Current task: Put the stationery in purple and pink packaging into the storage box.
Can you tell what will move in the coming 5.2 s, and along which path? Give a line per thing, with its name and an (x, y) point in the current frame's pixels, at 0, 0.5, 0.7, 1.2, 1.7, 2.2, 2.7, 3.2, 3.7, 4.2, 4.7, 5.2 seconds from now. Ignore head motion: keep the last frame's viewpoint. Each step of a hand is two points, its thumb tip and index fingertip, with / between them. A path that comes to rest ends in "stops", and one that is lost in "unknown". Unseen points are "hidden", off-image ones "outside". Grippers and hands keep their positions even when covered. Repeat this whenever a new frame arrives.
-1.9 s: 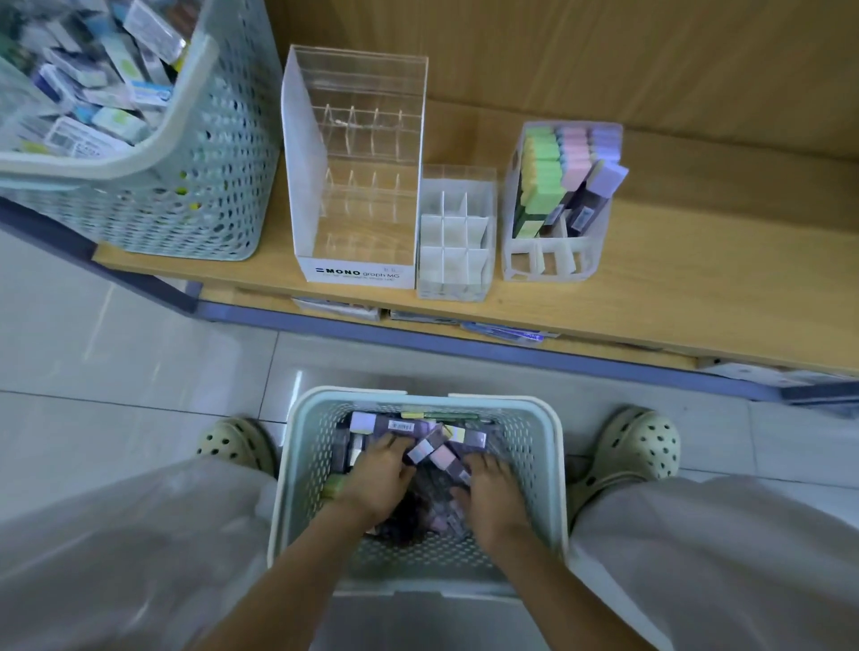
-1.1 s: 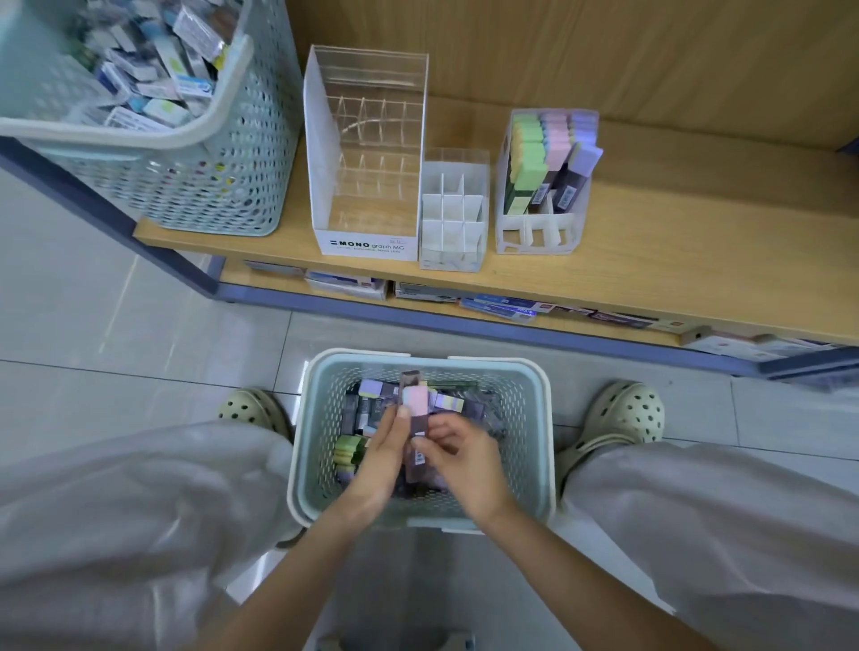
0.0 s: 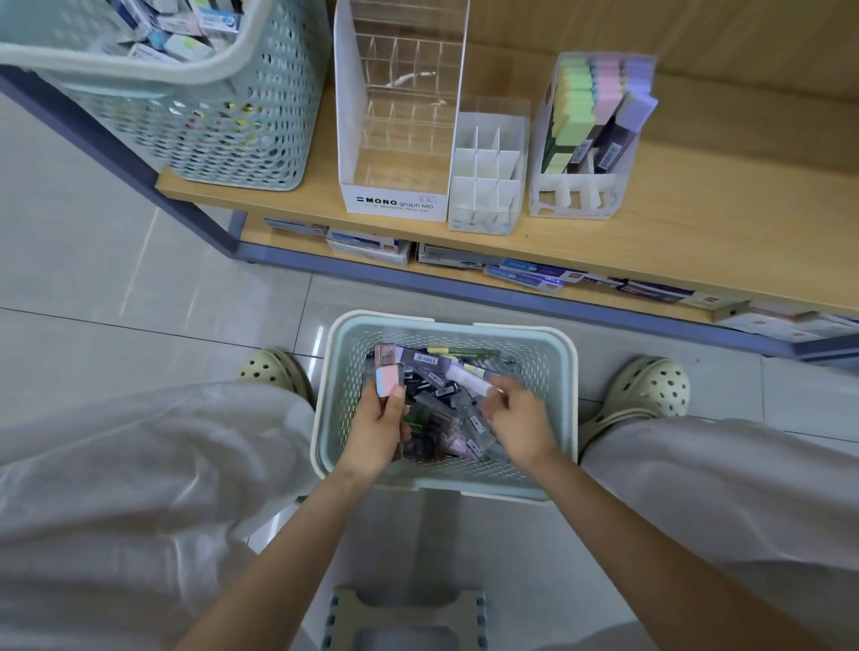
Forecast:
pink-capped lead refill case: (388, 391) (394, 380) (380, 377) (375, 371) (376, 381) (417, 371) (484, 337) (542, 198) (535, 128) (518, 123) (520, 126) (537, 154)
pink-capped lead refill case: (387, 362) (392, 351) (380, 350) (372, 340) (370, 352) (411, 337) (497, 279) (558, 146) (549, 75) (530, 69) (532, 73) (545, 103)
purple-capped lead refill case: (476, 373) (476, 373) (472, 374) (462, 387) (477, 395) (468, 384) (541, 378) (655, 192) (663, 93) (625, 133) (620, 135) (632, 116)
clear lead refill tube: (471, 381) (421, 405) (409, 402) (402, 396) (403, 416) (442, 396) (511, 362) (568, 220) (562, 149) (539, 145) (543, 141) (580, 146)
left hand: (399, 382)/(403, 395) (423, 379)/(420, 371) (412, 376)/(412, 368) (405, 369)/(403, 360) (402, 385)/(399, 374) (452, 379)/(449, 374) (540, 364)/(529, 346) (589, 219)/(580, 195) (583, 142)/(569, 134) (559, 134)/(549, 120) (561, 136)/(554, 129) (574, 144)/(573, 171)
right hand: (494, 388)/(484, 385) (431, 416)/(427, 418) (481, 386)/(476, 359) (487, 398)/(483, 363) (496, 411)/(491, 413) (466, 440)/(452, 399) (564, 349)/(568, 326) (677, 153)/(680, 157) (702, 50)/(710, 58) (648, 105)/(656, 98) (660, 116)/(636, 80) (579, 146)/(570, 122)

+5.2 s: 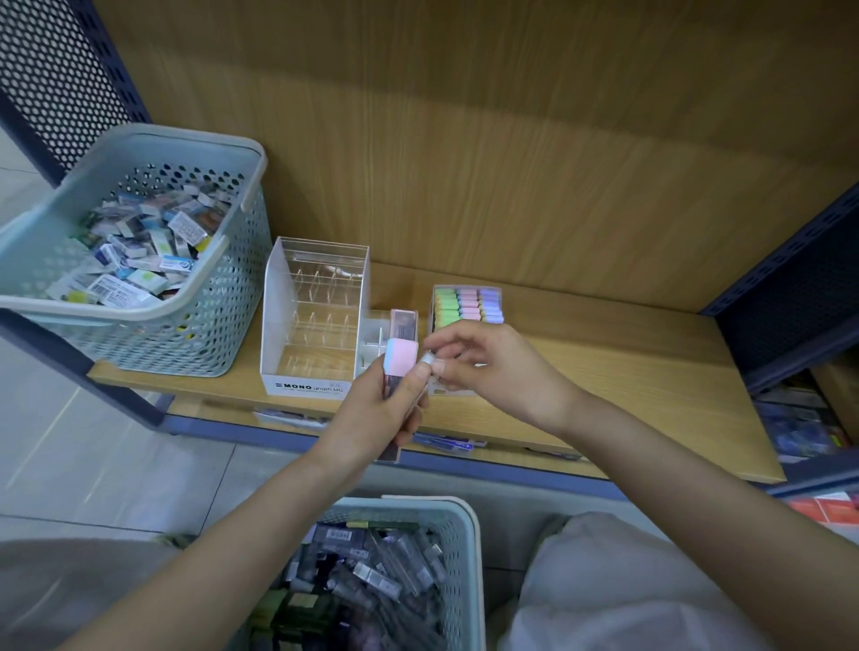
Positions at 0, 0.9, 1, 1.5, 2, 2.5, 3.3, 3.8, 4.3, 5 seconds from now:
pink-capped lead refill case: (397, 369) (380, 351) (377, 358) (293, 360) (277, 359) (296, 380) (492, 333) (470, 328) (469, 333) (472, 337)
pink-capped lead refill case: (401, 336) (378, 309) (378, 316) (284, 328) (267, 329) (284, 342) (370, 378) (381, 366) (397, 363) (441, 385)
clear lead refill tube: (425, 365) (432, 370) (443, 358) (389, 311) (374, 331) stops
left hand: (425, 362)/(426, 380) (415, 360)/(417, 352) (411, 366)/(408, 360) (303, 355)/(307, 359) (285, 358)/(288, 358) (302, 375)/(306, 373) (360, 402)/(373, 399) (369, 387)/(365, 385) (385, 381)/(383, 378) (448, 380)/(422, 348)
right hand: (427, 364)/(419, 348) (438, 390)/(445, 380) (456, 357)/(462, 354) (406, 295)/(396, 289) (378, 317)/(374, 310) (364, 302)/(359, 285) (509, 315)/(508, 308) (492, 308)/(473, 299) (492, 319)/(473, 309) (448, 404)/(426, 348)

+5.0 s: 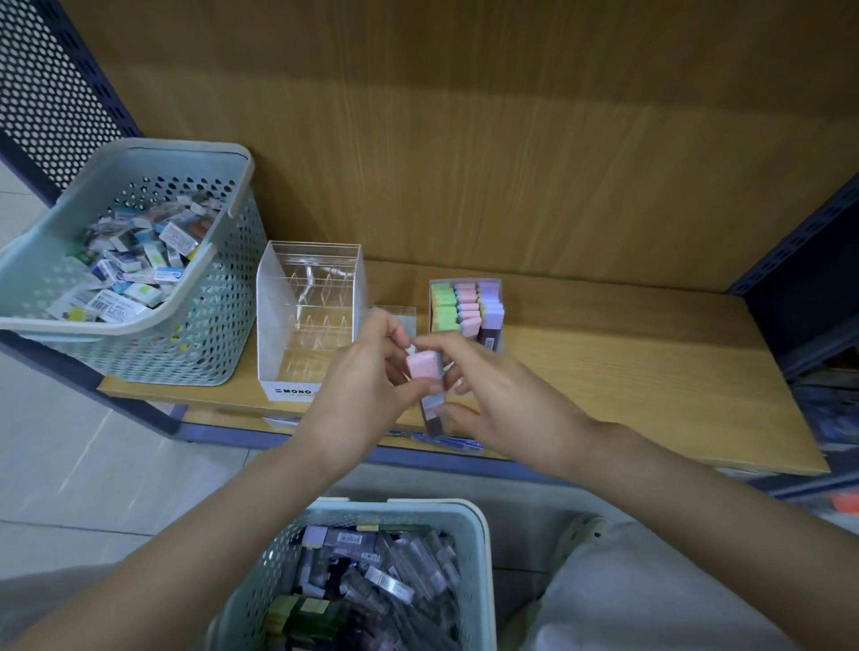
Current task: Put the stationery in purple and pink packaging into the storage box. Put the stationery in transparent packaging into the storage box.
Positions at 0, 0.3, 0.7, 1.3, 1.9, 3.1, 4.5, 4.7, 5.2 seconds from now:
pink-capped lead refill case: (429, 387) (476, 363) (486, 325) (469, 335) (467, 350) stops
clear lead refill tube: hidden hidden hidden hidden hidden hidden (339, 511) (330, 513) (310, 498)
clear lead refill tube: hidden hidden hidden hidden hidden hidden (357, 558) (347, 571) (268, 512)
green-capped lead refill case: hidden hidden hidden hidden hidden hidden (331, 588) (308, 598) (227, 549)
green-capped lead refill case: hidden hidden hidden hidden hidden hidden (316, 586) (297, 595) (214, 546)
green-capped lead refill case: hidden hidden hidden hidden hidden hidden (305, 582) (287, 591) (201, 542)
left hand: (437, 380)/(406, 349) (456, 343)/(456, 349) (446, 326)/(456, 297) (440, 325)/(455, 299) (400, 365)/(440, 329) (328, 637)/(338, 593) (308, 516)/(347, 524) (329, 525)/(349, 531) (275, 477)/(261, 500)
right hand: (438, 406)/(411, 348) (479, 347)/(472, 333) (486, 309)/(487, 302) (489, 345)/(482, 330) (517, 391)/(485, 338) (390, 628)/(391, 583) (333, 537)/(334, 536) (326, 534)/(318, 545) (321, 511)/(328, 513)

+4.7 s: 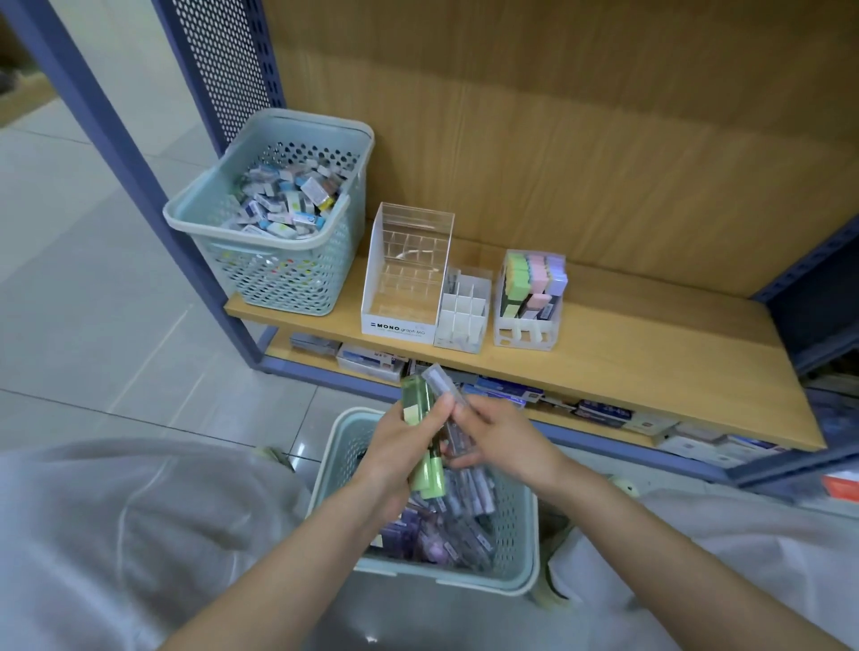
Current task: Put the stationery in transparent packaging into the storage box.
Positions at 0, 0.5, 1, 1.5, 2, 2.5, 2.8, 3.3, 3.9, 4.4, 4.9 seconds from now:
clear lead refill tube: (447, 391) (455, 360) (483, 274) (456, 272) (454, 280) hidden hidden hidden hidden hidden hidden
clear lead refill tube: (456, 432) (423, 368) (410, 266) (396, 247) (414, 249) (429, 273) (462, 243) (458, 275) (455, 281) (451, 271) hidden
green-capped lead refill case: (431, 443) (396, 386) (386, 273) (376, 256) (394, 259) (405, 265) (409, 267) (393, 269) (399, 265) (404, 277) (432, 248)
green-capped lead refill case: (423, 440) (387, 384) (377, 274) (368, 254) (385, 257) (396, 268) (400, 268) (386, 267) (390, 261) (391, 269) (414, 254)
green-capped lead refill case: (416, 436) (379, 380) (371, 270) (363, 252) (380, 255) (393, 268) (397, 268) (383, 267) (387, 261) (386, 267) (406, 252)
left hand: (454, 391)/(458, 407) (432, 343)/(420, 358) (424, 242)/(408, 248) (409, 229)/(389, 227) (425, 227)/(413, 232) (444, 258)/(433, 257) (446, 251)/(429, 250) (423, 225)/(411, 241) (425, 226)/(417, 238) (412, 219)/(413, 248) (426, 221)/(433, 221)
right hand: (447, 401)/(433, 415) (462, 369)/(467, 372) (505, 267)/(502, 264) (480, 263)/(464, 261) (458, 271)/(457, 270) (426, 240)/(418, 237) (471, 219)/(469, 220) (466, 267)/(464, 262) (460, 280)/(455, 280) (464, 253)/(459, 249) (429, 266)/(439, 260)

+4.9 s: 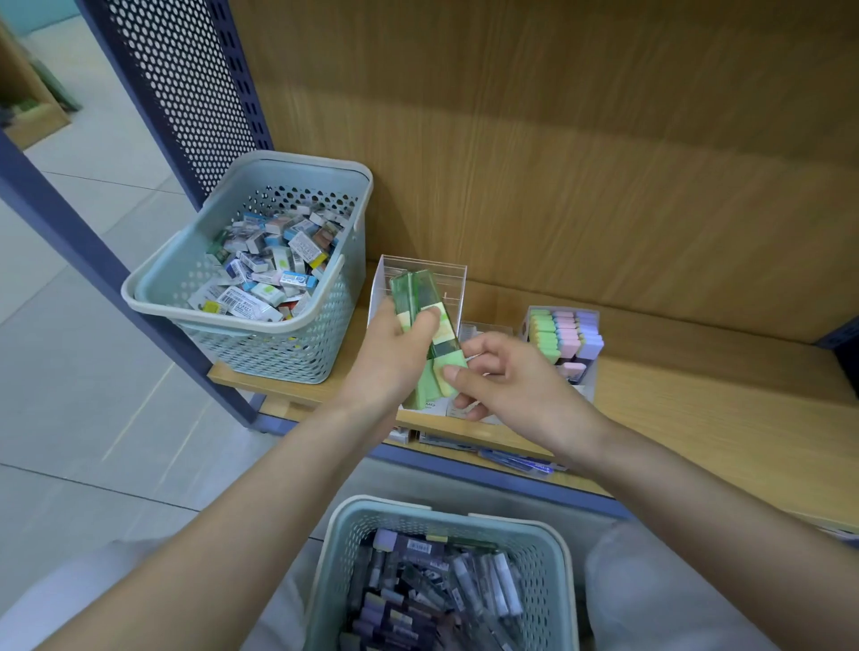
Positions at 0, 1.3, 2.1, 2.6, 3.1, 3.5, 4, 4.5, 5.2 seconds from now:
green-capped lead refill case: (440, 336) (544, 362) (536, 359) (538, 361) stops
green-capped lead refill case: (419, 342) (473, 368) (480, 371) (518, 384) (562, 404) (561, 369) (538, 375) (543, 375) hidden
green-capped lead refill case: (408, 341) (462, 365) (466, 367) (480, 386) (503, 371) (477, 368) (480, 366) (502, 374) (590, 375)
left hand: (432, 302)/(441, 300) (486, 350)/(484, 341) (501, 361)/(501, 348) (532, 389)/(534, 372) (550, 368)/(543, 369) (512, 342)/(510, 338) (493, 359)/(498, 335) (495, 380)/(505, 367) (573, 360)/(570, 349)
right hand: (438, 363)/(449, 352) (551, 355)/(545, 341) (558, 359)/(536, 328) (538, 343)/(538, 339) (534, 398)/(535, 347) (559, 352)/(559, 339) (538, 358)/(539, 350) (570, 362)/(538, 329) (599, 394)/(600, 372)

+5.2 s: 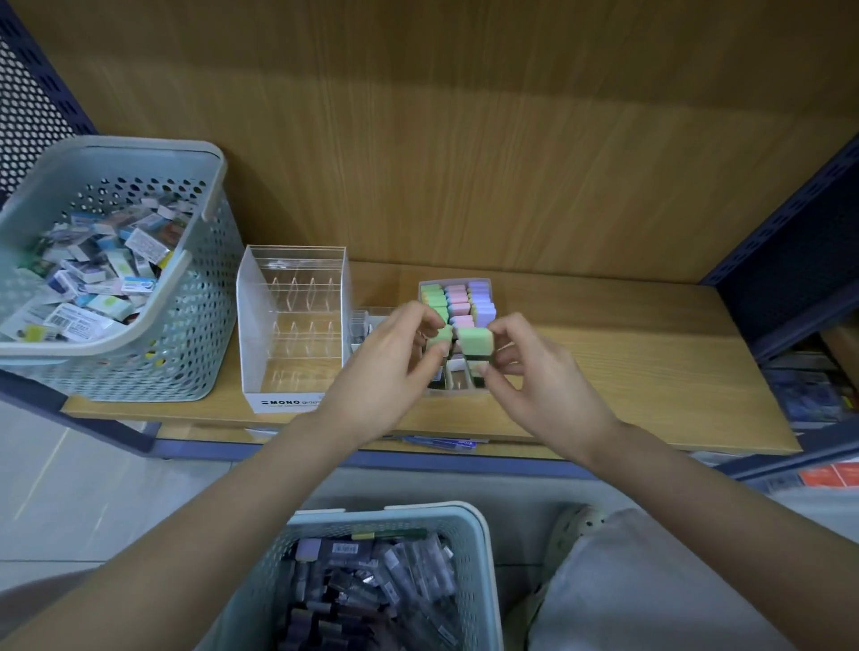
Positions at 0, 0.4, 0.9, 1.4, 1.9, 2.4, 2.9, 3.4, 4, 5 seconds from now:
green-capped lead refill case: (470, 349) (458, 349) (440, 361) stops
bunch of purple lead refill cases: (319, 628) (319, 628) (319, 628) (319, 628) (319, 628) (330, 646) (332, 639) (310, 632) outside (235, 521)
pink-capped lead refill case: hidden hidden hidden hidden hidden hidden (387, 595) (382, 555) (353, 595) (503, 365)
left hand: (448, 336)/(445, 324) (436, 304)/(428, 277) (435, 304)/(426, 275) (406, 324)/(415, 300) (314, 589)/(331, 575) outside/(331, 632) outside/(325, 649) (327, 576)/(330, 572) (346, 566)/(342, 596) (363, 388)/(333, 428)
right hand: (479, 367)/(476, 344) (460, 358)/(456, 330) (453, 367)/(447, 347) (462, 395)/(442, 359) (392, 586)/(380, 556) (351, 640)/(347, 605) (396, 609)/(405, 607) (391, 581)/(396, 581) outside/(357, 607) (497, 361)/(514, 348)

